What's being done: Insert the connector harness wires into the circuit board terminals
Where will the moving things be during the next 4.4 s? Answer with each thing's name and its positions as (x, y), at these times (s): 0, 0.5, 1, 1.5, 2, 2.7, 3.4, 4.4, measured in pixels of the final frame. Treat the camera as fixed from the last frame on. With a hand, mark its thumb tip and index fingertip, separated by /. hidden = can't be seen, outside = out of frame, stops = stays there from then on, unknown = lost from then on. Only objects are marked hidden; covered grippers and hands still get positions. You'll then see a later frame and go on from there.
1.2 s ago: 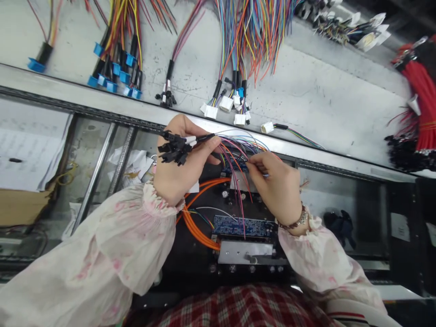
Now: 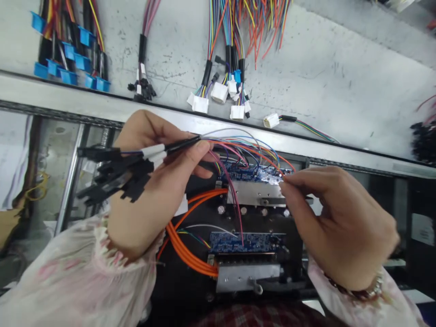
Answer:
wire harness with black connectors: (181, 145) (174, 160) (174, 151) (187, 146) (189, 146) (182, 151) (191, 149) (197, 151)
right hand: (281, 186)/(279, 183) (262, 178)/(261, 179) (260, 180)/(259, 180) (261, 182)/(255, 181) (251, 176)/(246, 176) (253, 227)/(253, 228) (286, 183)/(280, 181) (293, 178)/(289, 176)

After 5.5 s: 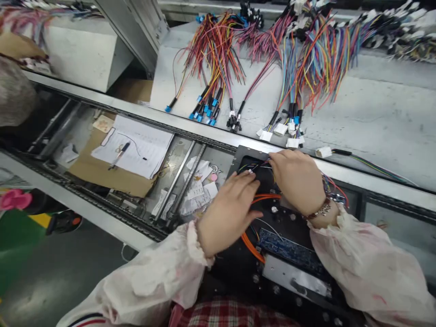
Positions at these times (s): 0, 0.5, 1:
left hand: (262, 216)/(269, 188) (216, 118)/(215, 120) unknown
right hand: (270, 163)/(269, 162) (299, 144)/(299, 130) unknown

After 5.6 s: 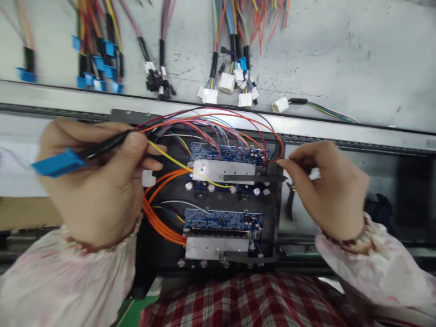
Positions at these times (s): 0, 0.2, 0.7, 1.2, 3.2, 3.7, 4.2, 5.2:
wire harness with blue connector: (133, 134) (138, 134) (173, 131) (179, 129) hidden hidden hidden outside
black tray with circuit boards: hidden hidden hidden hidden outside outside (283, 219) (240, 197)
right hand: (274, 165)/(277, 162) (218, 178)/(218, 176) (196, 145)/(194, 147) (194, 147)/(191, 148) unknown

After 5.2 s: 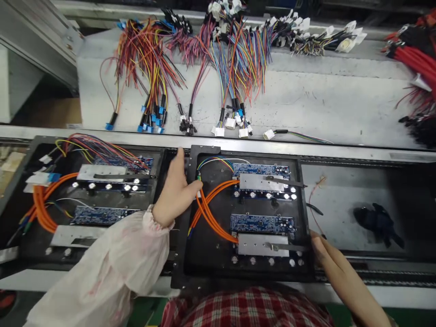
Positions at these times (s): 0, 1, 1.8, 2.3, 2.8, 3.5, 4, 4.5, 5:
wire harness with white connector: hidden hidden (243, 158) (235, 166) (230, 163) (220, 157) (222, 156) stops
right hand: (311, 236)/(300, 231) (337, 170)/(336, 117) (276, 203)/(266, 211) (284, 215)/(277, 204) (252, 179)/(255, 184) (251, 163)/(249, 163) (249, 170)/(252, 170) (266, 162)/(263, 161) (266, 163)/(264, 162)

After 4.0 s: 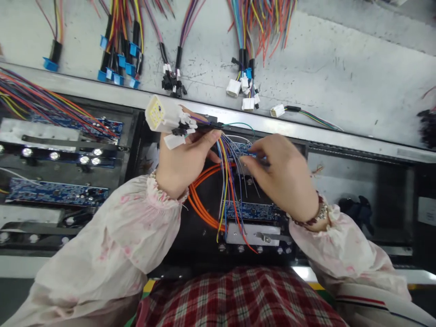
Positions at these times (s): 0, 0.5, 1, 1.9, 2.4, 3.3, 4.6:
wire harness with white connector: (217, 133) (216, 130) (215, 128) (214, 126) stops
right hand: (249, 155)/(252, 155) (270, 146)/(266, 145) (271, 147)/(267, 146) (262, 148)/(257, 149) (253, 145)/(252, 146) (286, 152)/(284, 151) (259, 161)/(260, 163)

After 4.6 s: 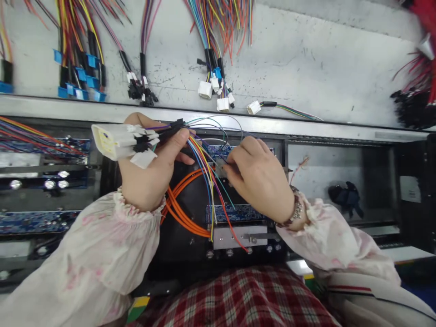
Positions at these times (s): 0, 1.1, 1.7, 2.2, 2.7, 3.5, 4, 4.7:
right hand: (239, 163)/(240, 165) (245, 150)/(246, 148) (269, 150)/(266, 148) (267, 149)/(265, 147) (267, 150)/(265, 149) (275, 148)/(272, 147) (272, 148)/(271, 148) (272, 146)/(273, 145)

